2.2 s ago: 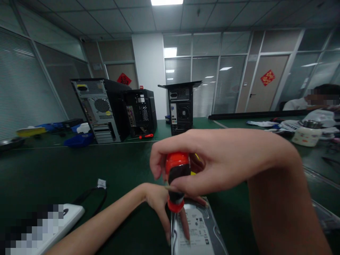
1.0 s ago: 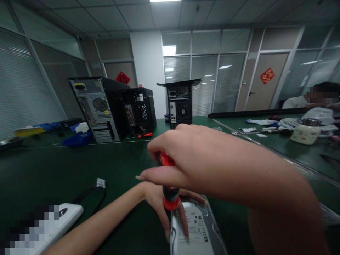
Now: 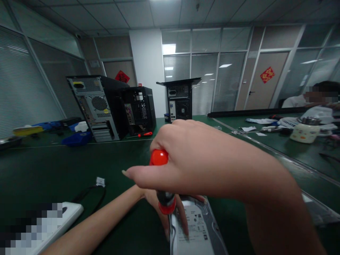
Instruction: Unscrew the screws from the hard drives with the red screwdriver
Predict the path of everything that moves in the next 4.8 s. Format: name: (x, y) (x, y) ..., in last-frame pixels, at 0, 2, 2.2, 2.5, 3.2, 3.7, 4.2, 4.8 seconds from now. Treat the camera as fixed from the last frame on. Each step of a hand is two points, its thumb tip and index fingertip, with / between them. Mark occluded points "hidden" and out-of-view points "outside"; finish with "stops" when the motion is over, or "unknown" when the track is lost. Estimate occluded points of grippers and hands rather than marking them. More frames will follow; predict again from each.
red and black screwdriver: (166, 198) (167, 203) (165, 208) (166, 190) (161, 189) (166, 195) (164, 199) (161, 197)

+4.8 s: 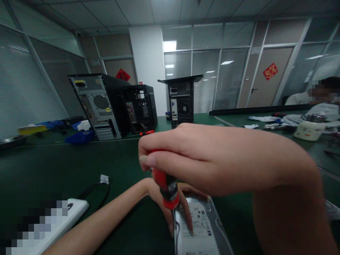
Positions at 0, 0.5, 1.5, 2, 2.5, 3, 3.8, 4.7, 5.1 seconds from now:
red and black screwdriver: (169, 193) (175, 193) (175, 193) (175, 190) (177, 186) (178, 188) (175, 191) (178, 181) (174, 182)
left hand: (172, 242)/(188, 233) (169, 246)/(187, 235) (175, 238)/(187, 231) (172, 238)/(194, 232) (172, 236)/(195, 233) (173, 239)/(193, 232) (170, 240)/(191, 232) (173, 236)/(192, 232) (172, 238)/(194, 231)
right hand: (145, 162)/(160, 186) (142, 166)/(177, 179) (151, 160)/(169, 179) (145, 159)/(166, 172) (144, 148)/(169, 163) (161, 148)/(166, 176) (149, 161)/(173, 195) (145, 144)/(178, 162) (156, 153)/(156, 156)

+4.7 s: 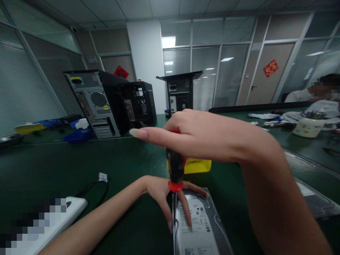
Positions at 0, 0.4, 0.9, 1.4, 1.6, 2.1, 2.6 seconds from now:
red and black screwdriver: (176, 178) (171, 180) (168, 179) (169, 184) (168, 185) stops
right hand: (140, 141)/(177, 159) (153, 150)/(153, 153) (141, 159)/(157, 157) (143, 161)/(154, 163) (139, 167)/(152, 167) (140, 165)/(143, 172) (149, 144)/(145, 170)

